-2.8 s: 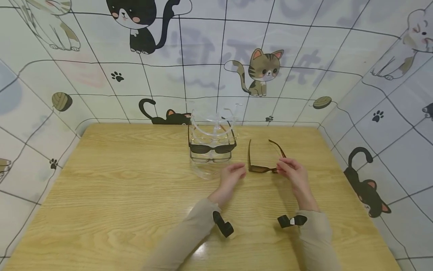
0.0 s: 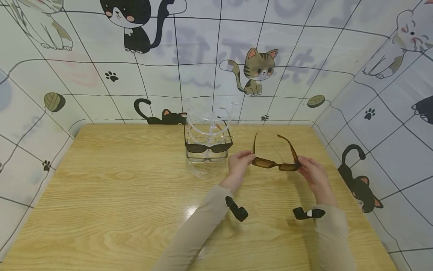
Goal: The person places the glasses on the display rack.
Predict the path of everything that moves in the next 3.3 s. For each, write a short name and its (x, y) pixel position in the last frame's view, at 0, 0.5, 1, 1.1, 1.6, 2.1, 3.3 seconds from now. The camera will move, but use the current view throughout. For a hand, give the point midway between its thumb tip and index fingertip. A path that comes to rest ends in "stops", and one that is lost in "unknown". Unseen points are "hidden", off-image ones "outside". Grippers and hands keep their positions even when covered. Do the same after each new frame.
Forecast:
brown sunglasses: (277, 163) (282, 160) (287, 158) (287, 157) (282, 150) (257, 135) (212, 122)
left hand: (257, 153) (261, 148) (263, 143) (262, 142) (254, 134) (227, 120) (183, 112)
right hand: (302, 158) (309, 155) (315, 151) (315, 150) (313, 143) (287, 124) (241, 110)

